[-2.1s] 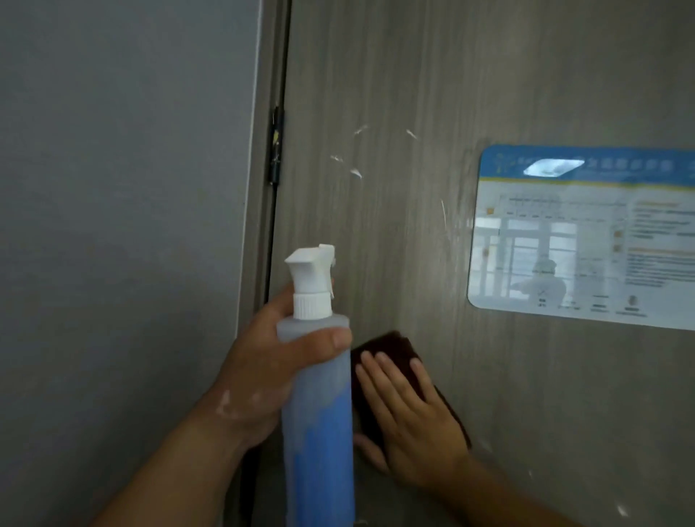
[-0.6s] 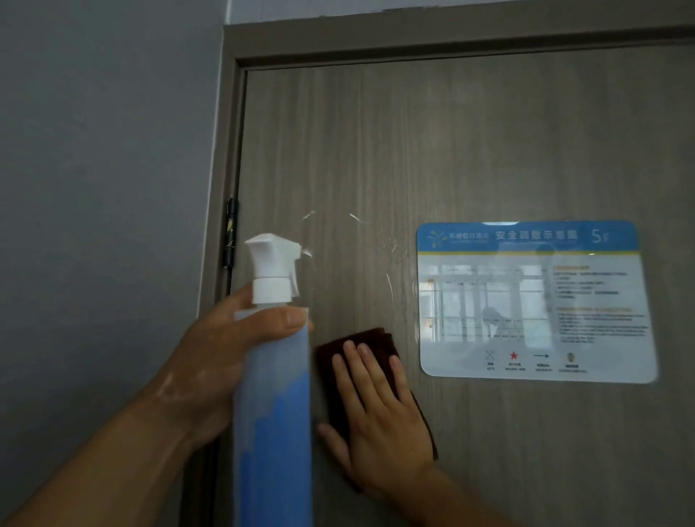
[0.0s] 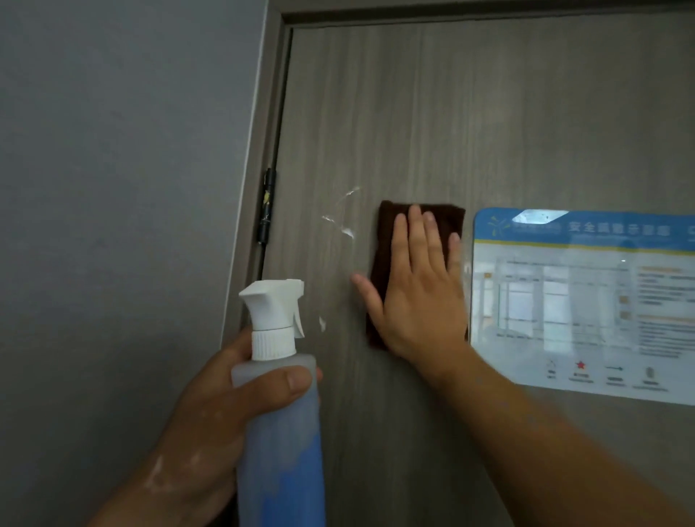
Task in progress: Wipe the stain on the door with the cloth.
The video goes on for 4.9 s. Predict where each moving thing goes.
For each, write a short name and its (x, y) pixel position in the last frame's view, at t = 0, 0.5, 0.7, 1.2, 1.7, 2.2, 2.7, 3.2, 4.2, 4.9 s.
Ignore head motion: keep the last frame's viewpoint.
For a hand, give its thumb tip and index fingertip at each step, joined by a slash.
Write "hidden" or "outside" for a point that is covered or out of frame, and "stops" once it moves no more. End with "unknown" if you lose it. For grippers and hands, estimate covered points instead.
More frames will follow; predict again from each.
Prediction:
spray bottle with blue liquid: (279, 424) (303, 413) (302, 422) (283, 423) (251, 424) (245, 433) (256, 452) (235, 441) (242, 508) outside
folded dark brown cloth: (418, 277) (437, 225) (428, 273) (415, 194) (379, 296) (363, 348) (356, 249) (355, 214) (381, 484) (399, 449)
left hand: (308, 420)/(314, 351) (342, 417)/(343, 336) (343, 424)/(339, 344) (321, 408)/(320, 340) (283, 430)/(293, 339) (287, 454)/(298, 334) (298, 438)/(288, 336) (265, 446)/(271, 338) (281, 451)/(284, 364) (369, 510)/(357, 402)
right hand: (360, 269)/(407, 220) (381, 213)/(431, 168) (369, 270)/(421, 219) (360, 186)/(407, 139) (322, 305)/(358, 239) (301, 374)/(325, 308) (295, 253)/(340, 200) (293, 216)/(338, 160) outside/(340, 447) (356, 476)/(377, 398)

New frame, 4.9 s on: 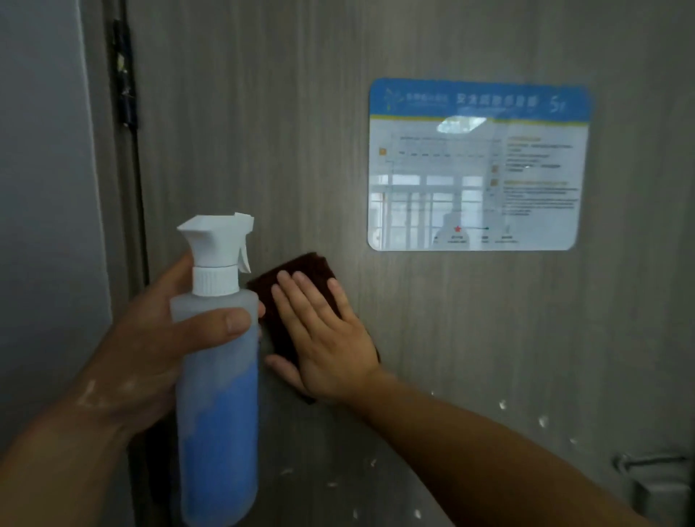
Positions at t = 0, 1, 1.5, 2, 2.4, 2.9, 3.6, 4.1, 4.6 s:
spray bottle with blue liquid: (217, 375) hidden hidden (558, 404) (636, 457) (642, 523) outside outside outside
folded dark brown cloth: (309, 321) (216, 329) (433, 315) (631, 315) (676, 307) (690, 274) (694, 273) outside (620, 344)
right hand: (273, 348)/(286, 282) (176, 360)/(198, 288) (399, 328)/(424, 272) (590, 324)/(621, 271) (636, 324)/(658, 267) (642, 293)/(673, 233) (646, 292)/(674, 233) (647, 297)/(679, 237) (572, 356)/(610, 311)

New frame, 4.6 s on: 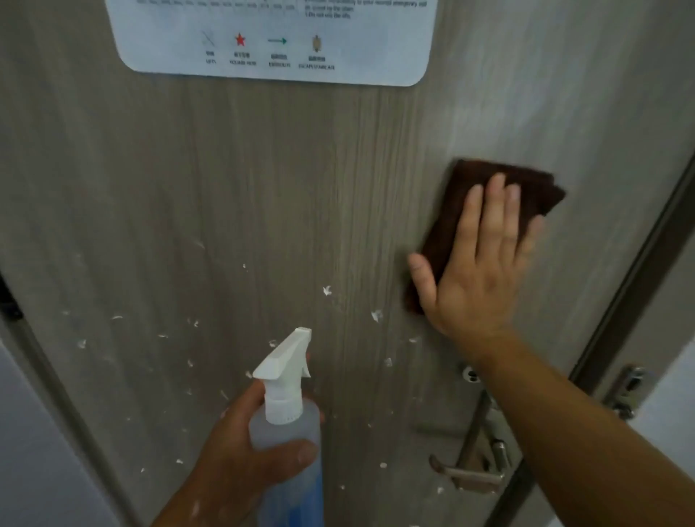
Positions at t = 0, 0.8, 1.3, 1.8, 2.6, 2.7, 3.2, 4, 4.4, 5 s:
spray bottle with blue liquid: (287, 440) (253, 422) (223, 413) (205, 430) (190, 421) (180, 413) (118, 412) outside outside outside
folded dark brown cloth: (481, 237) (424, 290) (397, 254) (357, 233) (293, 281) (262, 229) (221, 237) (137, 255) (58, 204) (40, 236)
left hand: (314, 478)/(307, 385) (272, 450)/(282, 359) (236, 454)/(246, 358) (216, 483)/(226, 370) (207, 469)/(209, 349) (194, 458)/(198, 343) (141, 428)/(142, 323) (18, 416)/outside (7, 424)/outside outside
right hand: (418, 245)/(485, 193) (368, 287)/(427, 244) (342, 246)/(410, 198) (296, 234)/(351, 172) (266, 314)/(265, 247) (225, 259)/(229, 181) (200, 279)/(170, 208) (127, 299)/(97, 235) (36, 247)/(11, 170) (20, 287)/outside

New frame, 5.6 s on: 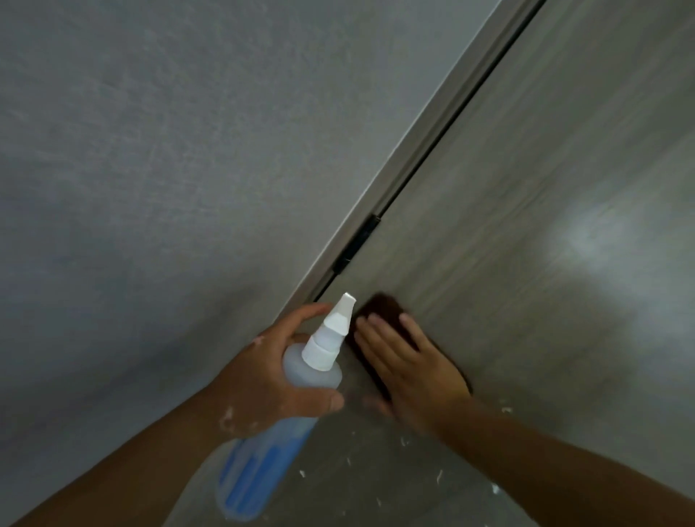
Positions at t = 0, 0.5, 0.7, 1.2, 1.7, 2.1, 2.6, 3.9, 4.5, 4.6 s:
spray bottle with blue liquid: (291, 411) (380, 458) (416, 477) outside outside outside outside outside outside outside
folded dark brown cloth: (402, 353) (487, 347) (615, 281) (680, 327) outside outside outside outside outside outside
left hand: (341, 409)/(336, 308) (420, 478)/(422, 364) (464, 511)/(459, 388) outside/(511, 506) outside outside outside outside outside outside
right hand: (369, 389)/(367, 327) (450, 375)/(469, 309) (555, 302)/(595, 232) (611, 341)/(673, 275) (691, 420)/outside outside outside outside outside outside

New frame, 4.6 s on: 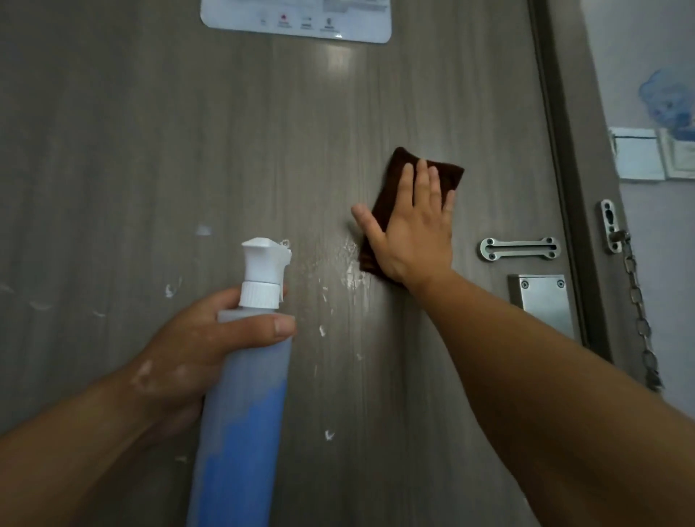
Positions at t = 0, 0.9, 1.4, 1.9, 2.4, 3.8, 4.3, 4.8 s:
spray bottle with blue liquid: (247, 391) (207, 389) (153, 386) (134, 404) (110, 404) (38, 371) (75, 377) (22, 405)
folded dark brown cloth: (410, 215) (361, 278) (342, 230) (335, 352) (288, 303) (286, 248) (266, 204) (246, 304)
left hand: (295, 351)/(296, 319) (258, 349)/(261, 320) (200, 367)/(225, 317) (177, 372)/(204, 337) (149, 357)/(186, 325) (70, 363)/(138, 306) (115, 326)/(151, 299) (70, 343)/(113, 317)
right hand: (359, 205)/(412, 167) (304, 291)/(341, 225) (284, 229)/(328, 172) (278, 376)/(317, 300) (228, 321)/(273, 249) (218, 253)/(274, 193) (198, 195)/(258, 146) (179, 317)/(229, 249)

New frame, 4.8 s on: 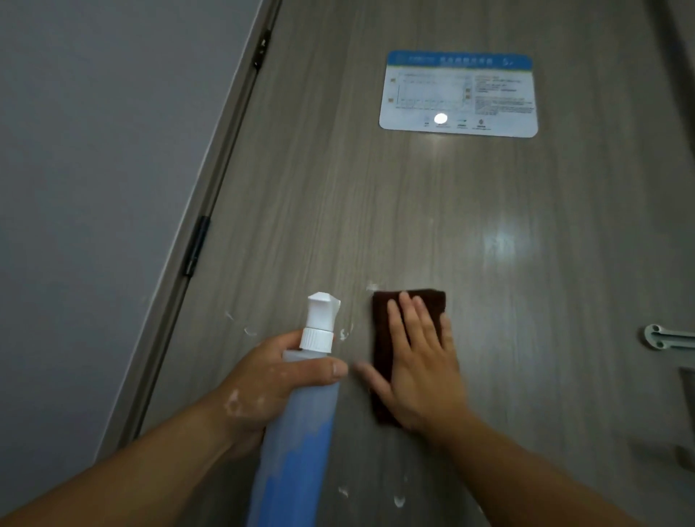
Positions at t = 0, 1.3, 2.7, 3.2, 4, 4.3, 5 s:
spray bottle with blue liquid: (301, 415) (203, 462) (207, 427) (207, 423) (153, 432) (156, 439) (133, 419)
folded dark brown cloth: (410, 356) (343, 408) (456, 289) (456, 290) (427, 331) (368, 401) (299, 365)
left hand: (347, 374)/(343, 355) (257, 413)/(259, 373) (250, 391)/(257, 361) (249, 377)/(251, 343) (202, 378)/(223, 345) (203, 392)/(233, 361) (180, 355)/(215, 330)
right hand: (359, 359)/(393, 304) (295, 439)/(324, 364) (407, 278)/(452, 236) (408, 277)/(451, 235) (374, 326)/(419, 278) (319, 420)/(354, 352) (254, 392)/(284, 325)

